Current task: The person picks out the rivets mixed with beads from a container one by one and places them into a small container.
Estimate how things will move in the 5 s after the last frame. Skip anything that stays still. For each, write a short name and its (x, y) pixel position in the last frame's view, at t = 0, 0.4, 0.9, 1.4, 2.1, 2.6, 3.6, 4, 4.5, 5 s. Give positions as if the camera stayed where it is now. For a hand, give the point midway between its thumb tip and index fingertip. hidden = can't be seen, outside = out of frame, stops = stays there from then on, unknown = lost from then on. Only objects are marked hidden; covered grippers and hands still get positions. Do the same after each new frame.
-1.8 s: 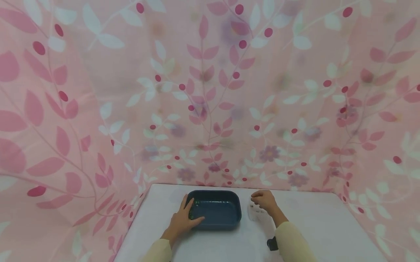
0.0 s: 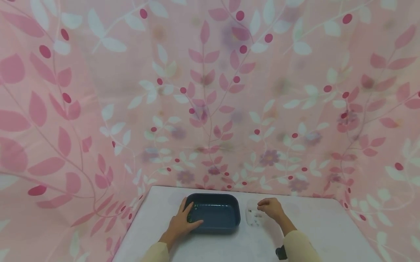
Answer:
right hand: (258, 208) (257, 207) (257, 207) (249, 197) (229, 194) (221, 201) (206, 203) (201, 207) (198, 207) (195, 208)

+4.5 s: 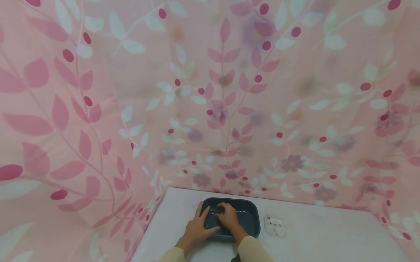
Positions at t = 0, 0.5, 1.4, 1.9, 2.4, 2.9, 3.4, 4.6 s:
small metal rivet: hidden hidden hidden (216, 214) (227, 208) (233, 201) (246, 199) (276, 203)
right hand: (215, 213) (212, 213) (211, 215) (215, 217) (225, 209) (232, 202) (244, 199) (274, 203)

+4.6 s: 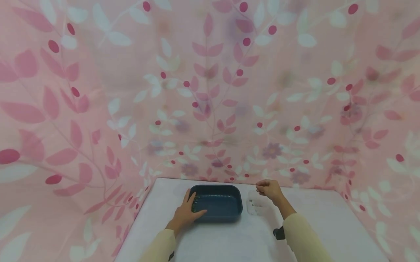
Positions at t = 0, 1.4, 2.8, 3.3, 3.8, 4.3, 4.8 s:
right hand: (255, 187) (218, 194) (196, 204) (196, 204) (196, 205) (198, 205) (206, 202)

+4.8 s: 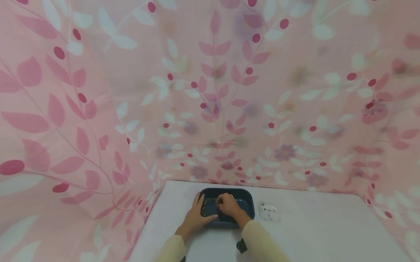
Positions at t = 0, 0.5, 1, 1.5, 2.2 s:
small metal rivet: (217, 203) (234, 195) (246, 195) (266, 194) (272, 202)
right hand: (216, 206) (232, 197) (247, 197) (266, 194) (273, 203)

